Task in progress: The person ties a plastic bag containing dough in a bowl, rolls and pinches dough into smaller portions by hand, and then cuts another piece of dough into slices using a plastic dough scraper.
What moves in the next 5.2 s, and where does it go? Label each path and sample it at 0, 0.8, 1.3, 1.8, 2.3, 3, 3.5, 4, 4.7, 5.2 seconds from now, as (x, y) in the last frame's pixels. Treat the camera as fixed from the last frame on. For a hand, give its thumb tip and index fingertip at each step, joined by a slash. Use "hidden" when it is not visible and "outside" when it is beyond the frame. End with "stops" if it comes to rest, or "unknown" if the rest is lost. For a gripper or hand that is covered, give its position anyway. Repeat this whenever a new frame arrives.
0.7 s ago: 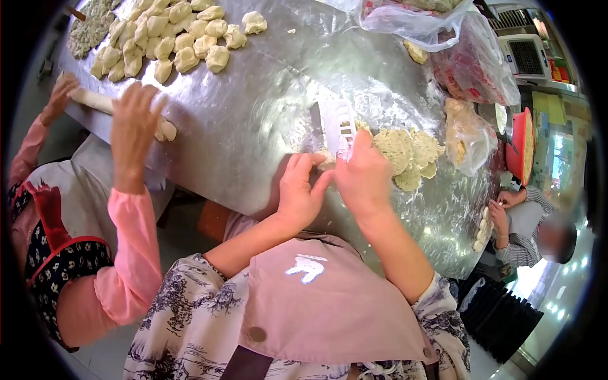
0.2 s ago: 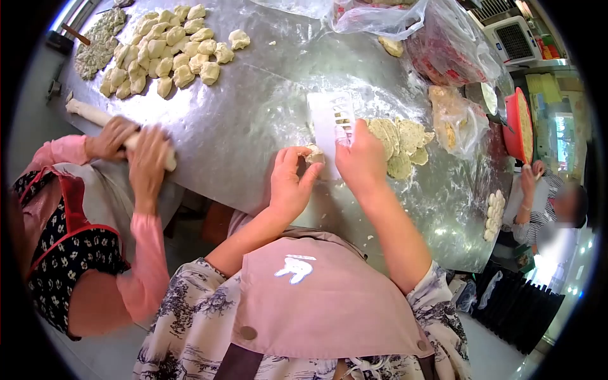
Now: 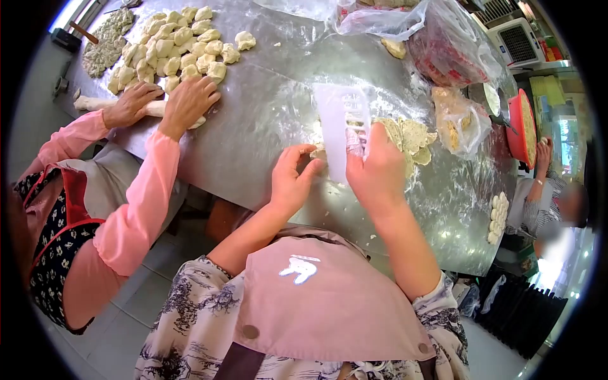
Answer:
white plastic dough scraper: (342, 128) (312, 126) (343, 134) (404, 162) (398, 159) (392, 164) (353, 149) (343, 138) (347, 149) (330, 128)
stack of greenish dough slices: hidden hidden hidden (358, 157) (360, 157) (350, 161) (319, 169) (321, 156) (324, 150) (320, 142)
left hand: (319, 162)/(311, 150) (313, 165)/(310, 153) (319, 172)/(309, 142) (339, 179)/(340, 137) (346, 162)/(340, 140) (318, 166)/(317, 144) (311, 187)/(298, 141) (320, 169)/(309, 139) (317, 159)/(309, 139) (318, 157)/(310, 136)
right hand: (352, 145)/(365, 138) (323, 146)/(328, 142) (352, 144)/(363, 141) (410, 169)/(417, 170) (405, 168)/(411, 169) (397, 173)/(406, 175) (365, 171)/(370, 169) (355, 155)/(360, 151) (357, 171)/(369, 166) (332, 151)/(343, 144)

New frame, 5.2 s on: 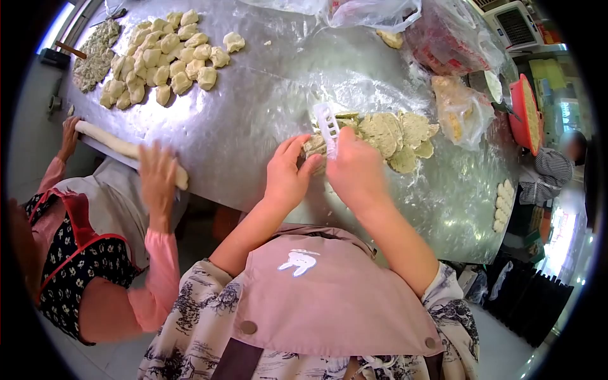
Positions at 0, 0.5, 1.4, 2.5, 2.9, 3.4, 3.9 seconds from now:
white plastic dough scraper: (327, 130) (345, 150) (329, 135) (301, 119) (338, 133) (395, 163) (420, 154)
stack of greenish dough slices: (316, 147) (317, 158) (310, 154) (302, 141) (307, 135) (346, 155) (346, 155)
left hand: (317, 159)/(307, 137) (311, 169)/(300, 142) (306, 163)/(296, 137) (303, 157)/(291, 136) (311, 160)/(297, 131) (366, 96)/(365, 96) (394, 119)/(394, 125)
right hand: (330, 153)/(341, 146) (354, 158)/(366, 152) (334, 139)/(343, 134) (310, 131)/(319, 121) (345, 135)/(353, 130) (406, 167)/(409, 161) (432, 162)/(434, 166)

